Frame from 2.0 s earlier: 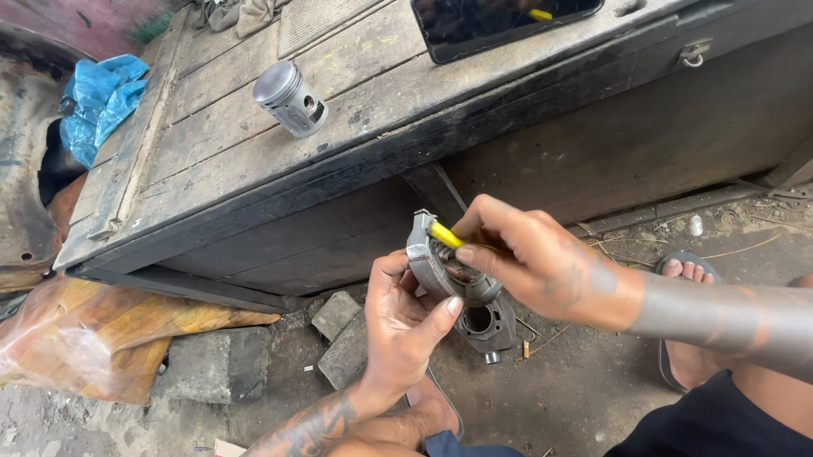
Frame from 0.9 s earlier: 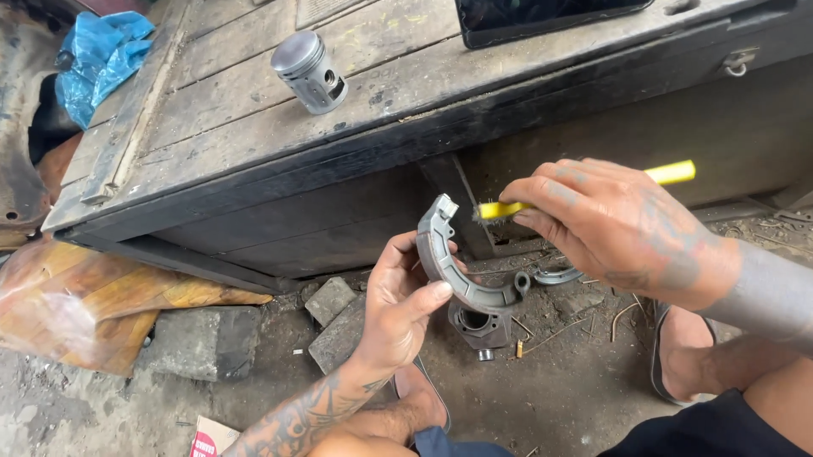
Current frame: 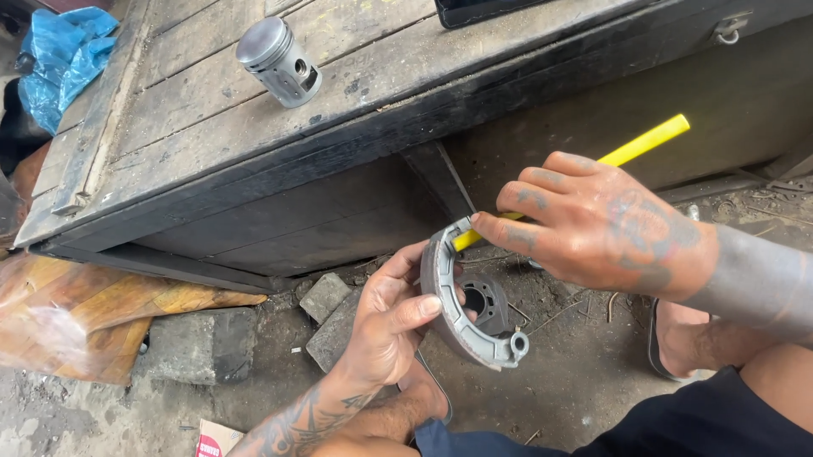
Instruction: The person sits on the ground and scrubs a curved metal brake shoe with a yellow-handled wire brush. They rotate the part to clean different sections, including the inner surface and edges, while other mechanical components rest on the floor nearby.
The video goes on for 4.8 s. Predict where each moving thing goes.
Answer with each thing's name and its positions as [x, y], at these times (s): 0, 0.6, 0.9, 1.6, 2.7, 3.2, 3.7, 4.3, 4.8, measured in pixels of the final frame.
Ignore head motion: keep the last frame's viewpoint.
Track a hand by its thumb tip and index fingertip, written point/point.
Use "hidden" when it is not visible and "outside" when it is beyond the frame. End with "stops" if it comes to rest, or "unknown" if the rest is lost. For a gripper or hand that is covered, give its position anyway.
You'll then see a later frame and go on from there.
curved metal brake shoe: [452, 315] [462, 313] [459, 317] [458, 299] [454, 309] [451, 298] [456, 296] [457, 270] [444, 252]
yellow-handled wire brush: [578, 175] [584, 177] [583, 171] [568, 183] [576, 169] [575, 185] [559, 196] [555, 197] [547, 199]
left hand: [438, 300]/[445, 246] [448, 296]/[455, 243] [442, 302]/[454, 246] [445, 294]/[448, 232] [439, 299]/[448, 239] [442, 290]/[445, 234] [442, 289]/[443, 234] [453, 280]/[442, 223] [457, 273]/[436, 215]
right hand: [516, 217]/[483, 222] [528, 213]/[492, 216] [512, 212]/[494, 209] [495, 223]/[483, 209] [504, 210]/[479, 213] [506, 216]/[485, 218] [494, 222]/[478, 215] [491, 213]/[481, 200] [486, 210]/[480, 197]

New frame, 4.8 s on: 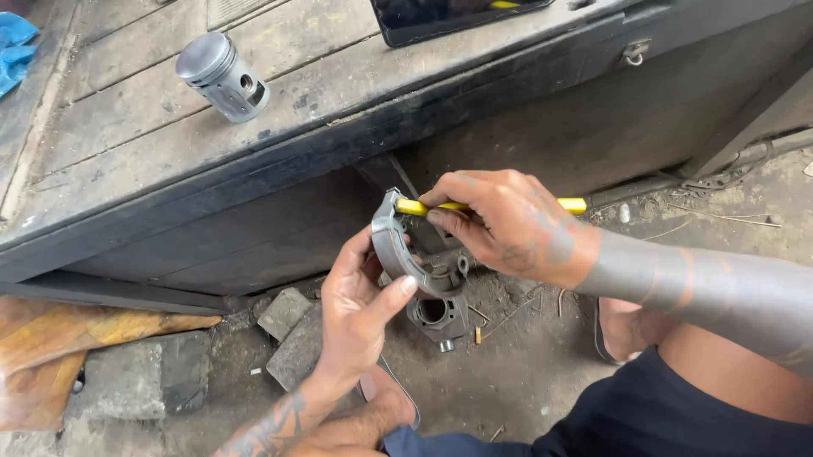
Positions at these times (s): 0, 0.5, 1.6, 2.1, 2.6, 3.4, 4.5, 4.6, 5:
curved metal brake shoe: [398, 260] [394, 275] [400, 276] [394, 268] [341, 257] [423, 286] [377, 264] [375, 267] [396, 283]
yellow-handled wire brush: [489, 206] [484, 130] [516, 182] [503, 216] [542, 185] [555, 135] [475, 191] [483, 227] [474, 213]
left hand: [410, 280]/[388, 225] [380, 282]/[372, 221] [398, 305]/[397, 254] [404, 294]/[393, 242] [351, 292]/[337, 239] [399, 308]/[422, 291] [381, 294]/[373, 254] [378, 289]/[375, 253] [384, 279]/[387, 245]
right hand: [435, 218]/[428, 206] [497, 142]/[496, 142] [463, 201]/[455, 182] [435, 233]/[435, 221] [481, 197]/[484, 185] [480, 199]/[494, 193] [494, 200]/[497, 190] [479, 240]/[479, 222] [437, 223]/[443, 211]

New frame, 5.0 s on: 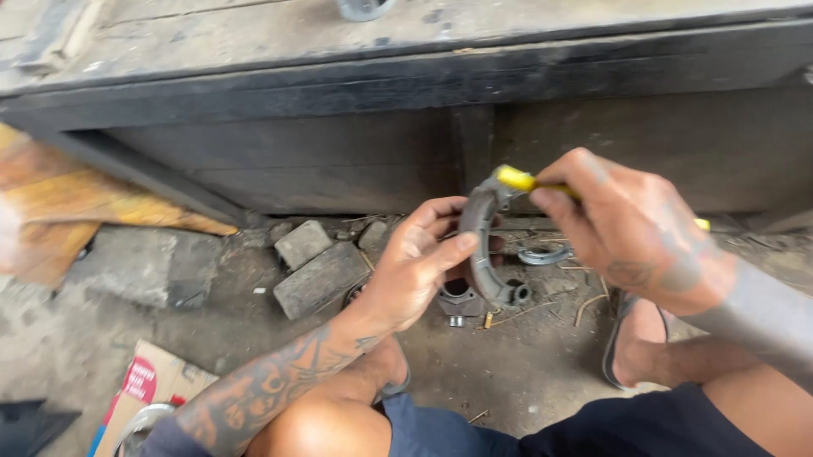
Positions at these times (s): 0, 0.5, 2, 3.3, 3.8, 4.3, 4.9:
curved metal brake shoe: [478, 248] [479, 256] [517, 271] [501, 259] [485, 273] [492, 288] [495, 288]
yellow-handled wire brush: [591, 198] [586, 194] [618, 235] [663, 227] [581, 237] [578, 249] [563, 258]
left hand: [471, 240]/[474, 205] [469, 228]/[480, 202] [519, 299]/[538, 271] [491, 254]/[518, 250] [475, 276]/[497, 283] [481, 300]/[499, 302] [484, 303]/[504, 302]
right hand: [543, 198]/[552, 187] [532, 191]/[543, 186] [551, 258]/[570, 259] [600, 235]/[595, 234] [585, 239]/[568, 235] [585, 251]/[570, 246] [560, 259]/[545, 257]

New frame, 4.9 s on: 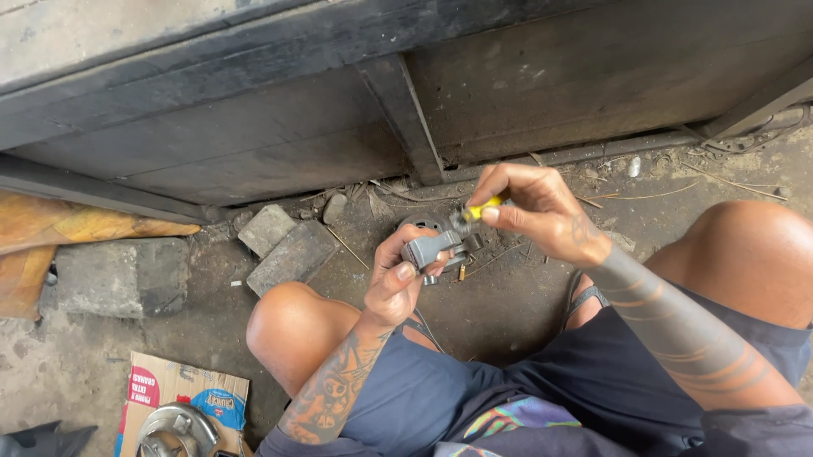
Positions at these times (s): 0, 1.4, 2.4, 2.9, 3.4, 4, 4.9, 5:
curved metal brake shoe: [426, 249] [413, 251] [422, 267] [428, 252] [428, 254] [430, 258] [436, 259] [429, 255]
yellow-handled wire brush: [485, 208] [552, 157] [517, 170] [551, 133] [517, 165] [517, 163] [505, 180] [520, 165]
left hand: [413, 267]/[439, 260] [415, 269]/[415, 253] [403, 212]/[435, 247] [414, 219]/[440, 244] [422, 225]/[447, 244] [420, 233]/[439, 241] [426, 231]/[441, 240] [418, 230]/[432, 238]
right hand: [483, 209]/[469, 210] [513, 171]/[505, 171] [486, 189]/[479, 191] [491, 144]/[505, 164] [464, 188]/[465, 186] [481, 176]/[479, 174] [465, 189]/[471, 194] [478, 174]/[482, 178]

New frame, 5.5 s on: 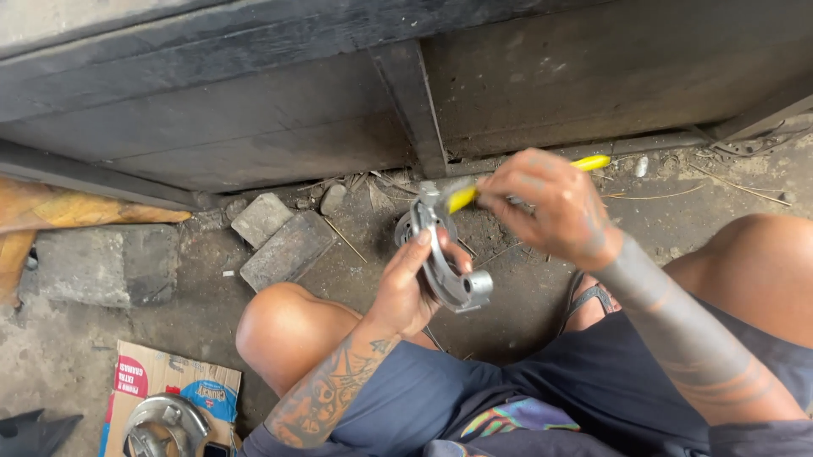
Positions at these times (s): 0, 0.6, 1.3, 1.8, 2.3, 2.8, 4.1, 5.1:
yellow-handled wire brush: [527, 182] [552, 161] [549, 190] [542, 196] [539, 193] [532, 197] [552, 208] [485, 246]
left hand: [423, 238]/[443, 246] [429, 235]/[436, 240] [441, 248]/[433, 254] [446, 254]/[423, 258] [437, 255]/[434, 255] [435, 254]/[431, 252] [444, 260]/[431, 258] [442, 280]/[426, 259]
right hand: [482, 192]/[485, 199] [506, 169]/[511, 170] [507, 205]/[501, 202] [479, 206]/[479, 209] [476, 211]/[479, 209] [472, 215]/[475, 213] [488, 221]/[485, 217] [470, 246]/[469, 249]

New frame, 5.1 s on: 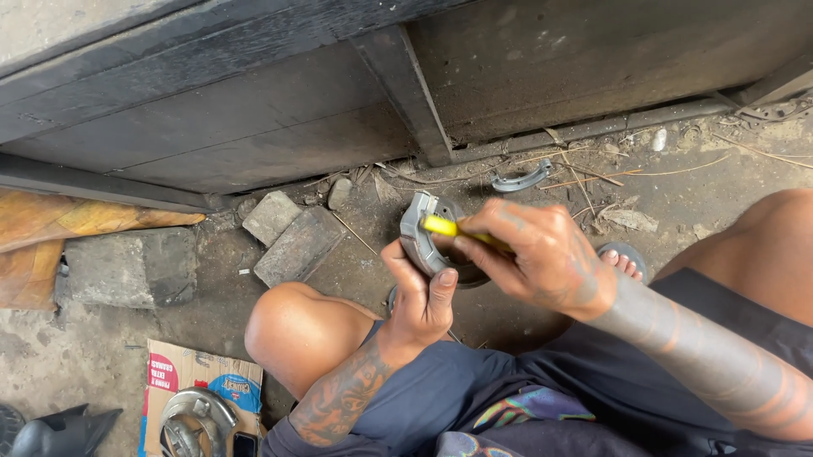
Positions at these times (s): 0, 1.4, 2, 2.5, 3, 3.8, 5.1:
curved metal brake shoe: [422, 251] [420, 244] [422, 245] [424, 239] [428, 264] [441, 277] [427, 252]
yellow-handled wire brush: [476, 236] [447, 215] [445, 215] [493, 222] [566, 151] [542, 179] [493, 230]
left hand: [439, 271]/[423, 250] [441, 262]/[425, 246] [444, 261]/[426, 245] [449, 252]/[436, 239] [422, 262]/[421, 252] [452, 286]/[438, 269] [463, 271]/[429, 252]
right hand: [461, 236]/[460, 240] [457, 221]/[465, 225] [456, 222]/[460, 223] [453, 218]/[467, 220] [510, 172]/[511, 162] [483, 215]/[468, 210] [466, 236]/[475, 231]

